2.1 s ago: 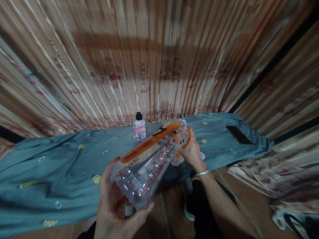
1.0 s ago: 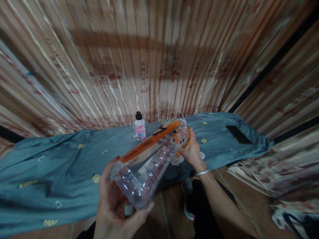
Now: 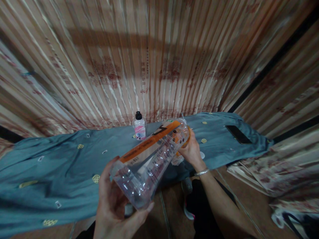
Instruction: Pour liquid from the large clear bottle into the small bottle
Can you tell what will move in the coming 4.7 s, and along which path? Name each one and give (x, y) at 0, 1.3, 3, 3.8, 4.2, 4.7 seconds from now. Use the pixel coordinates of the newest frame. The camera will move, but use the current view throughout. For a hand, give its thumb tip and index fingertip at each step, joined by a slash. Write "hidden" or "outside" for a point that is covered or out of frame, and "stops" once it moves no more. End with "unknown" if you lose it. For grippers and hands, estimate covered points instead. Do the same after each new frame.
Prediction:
large clear plastic bottle with orange label: (149, 161) (149, 161) (155, 151) (159, 156) (134, 151) (125, 141)
left hand: (153, 191)/(117, 162) (153, 193)/(117, 161) (134, 166)/(142, 162) (149, 181)/(155, 166) (141, 176)/(138, 163) (138, 160)/(121, 153)

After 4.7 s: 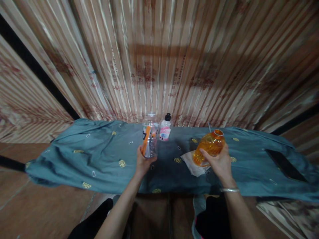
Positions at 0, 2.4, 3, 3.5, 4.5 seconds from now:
large clear plastic bottle with orange label: (150, 137) (145, 143) stops
small orange bottle: (209, 146) (204, 146) (202, 145) (198, 143) (201, 144)
orange pump head with tube: (209, 128) (209, 128) (209, 128) (209, 128) (216, 142)
left hand: (158, 157)/(143, 146) (205, 155)/(199, 142) (207, 156)/(199, 142) (204, 154)/(195, 140) (204, 155)/(196, 142)
right hand: (199, 147)/(216, 140) (206, 148)/(220, 136) (216, 162)/(216, 155) (217, 172)/(217, 161) (206, 148)/(211, 144)

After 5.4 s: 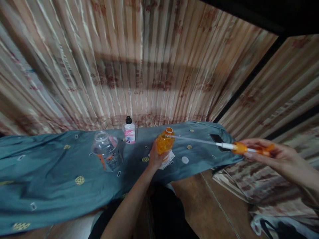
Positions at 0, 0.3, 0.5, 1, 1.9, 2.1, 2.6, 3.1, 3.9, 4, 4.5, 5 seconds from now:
orange pump head with tube: (240, 148) (247, 135) (240, 118) (173, 121) (170, 127) (170, 127) (168, 126) (170, 127) stops
right hand: (242, 152)/(237, 144) (252, 141)/(246, 135) (243, 124)/(240, 115) (176, 124)/(175, 122) (170, 138)/(167, 128) (166, 138)/(167, 132) (169, 137)/(165, 132) (168, 136)/(168, 133) (164, 135)/(169, 128) (164, 136)/(167, 129) (165, 135)/(167, 132) (163, 134)/(169, 131)

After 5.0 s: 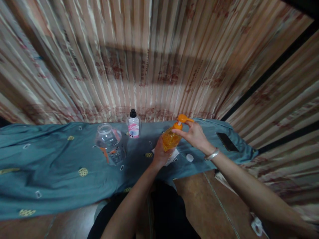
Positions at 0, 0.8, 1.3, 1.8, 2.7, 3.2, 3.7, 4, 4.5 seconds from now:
small orange bottle: (171, 138) (171, 139) (171, 139) (171, 139) (170, 139) (154, 133) (158, 137) (158, 136) hidden
orange pump head with tube: (180, 122) (181, 122) (180, 122) (180, 122) (177, 122) (155, 115) (162, 121) (161, 119) hidden
white tissue: (172, 156) (172, 156) (172, 156) (172, 156) (172, 156) (169, 150) (174, 137) (171, 126) (173, 128)
left hand: (175, 147)/(168, 136) (175, 147)/(168, 136) (176, 147)/(167, 136) (175, 147)/(168, 135) (174, 147)/(165, 136) (161, 142)/(151, 134) (163, 146)/(155, 136) (165, 145)/(156, 135) unknown
right hand: (169, 130)/(175, 127) (169, 131)/(175, 126) (168, 132)/(172, 128) (169, 129)/(172, 129) (175, 129)/(177, 123) (159, 164)/(161, 152) (174, 132)/(172, 135) (166, 129)/(162, 126) (171, 135)/(166, 125)

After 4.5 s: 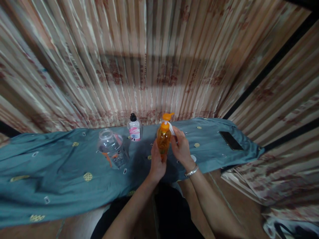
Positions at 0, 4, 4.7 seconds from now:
white tissue: (171, 129) (174, 136) (171, 141)
right hand: (171, 136)/(166, 127) (170, 140)/(169, 133) (171, 145)/(172, 137)

